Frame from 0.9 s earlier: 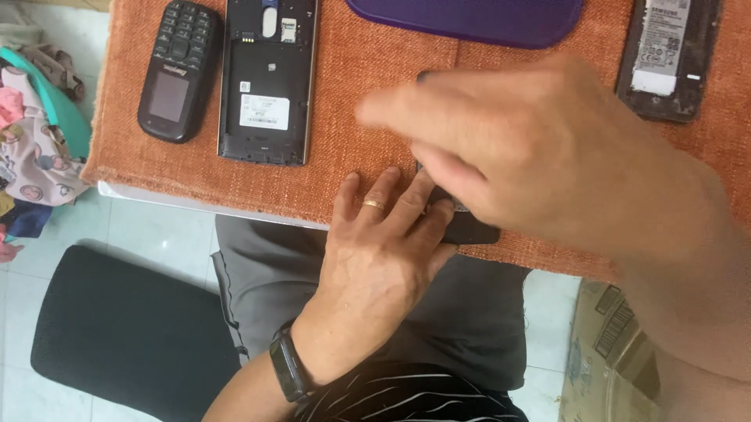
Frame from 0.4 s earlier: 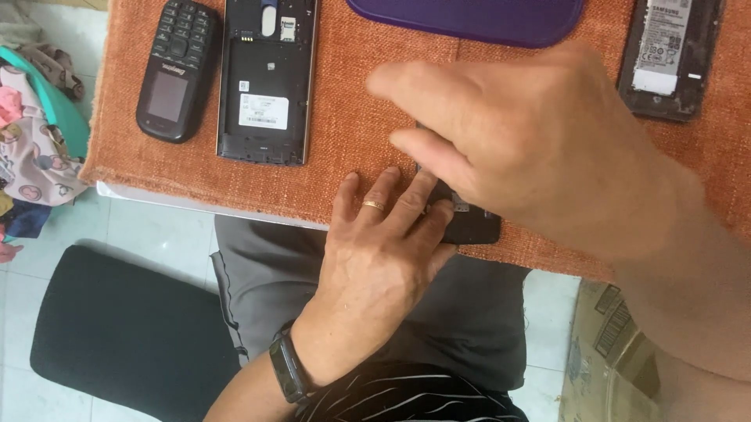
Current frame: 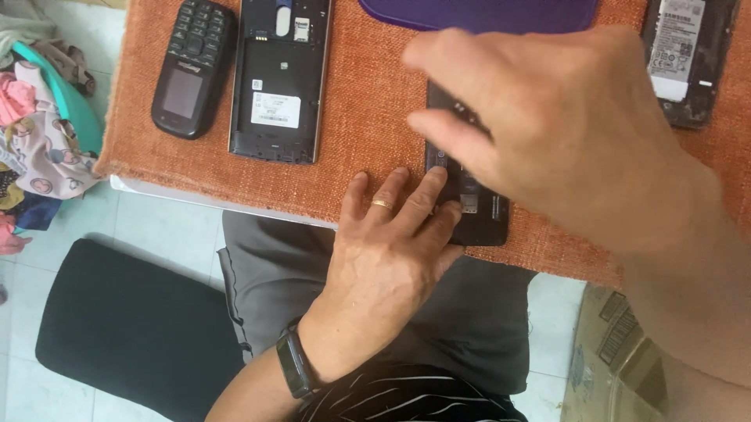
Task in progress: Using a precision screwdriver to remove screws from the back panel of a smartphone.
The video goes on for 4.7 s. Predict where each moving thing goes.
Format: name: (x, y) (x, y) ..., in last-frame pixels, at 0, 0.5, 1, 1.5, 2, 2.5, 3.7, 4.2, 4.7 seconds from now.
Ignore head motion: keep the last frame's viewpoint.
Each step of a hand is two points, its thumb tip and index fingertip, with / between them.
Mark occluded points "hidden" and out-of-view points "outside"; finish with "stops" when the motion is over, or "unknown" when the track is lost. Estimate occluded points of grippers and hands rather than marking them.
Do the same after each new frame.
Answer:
right hand: (422, 114)/(425, 82) (434, 117)/(402, 136) (448, 128)/(401, 138) (440, 104)/(406, 112) (442, 99)/(406, 103) (438, 86)/(415, 96) (420, 115)/(388, 116) (437, 116)/(397, 98) (444, 113)/(409, 94)

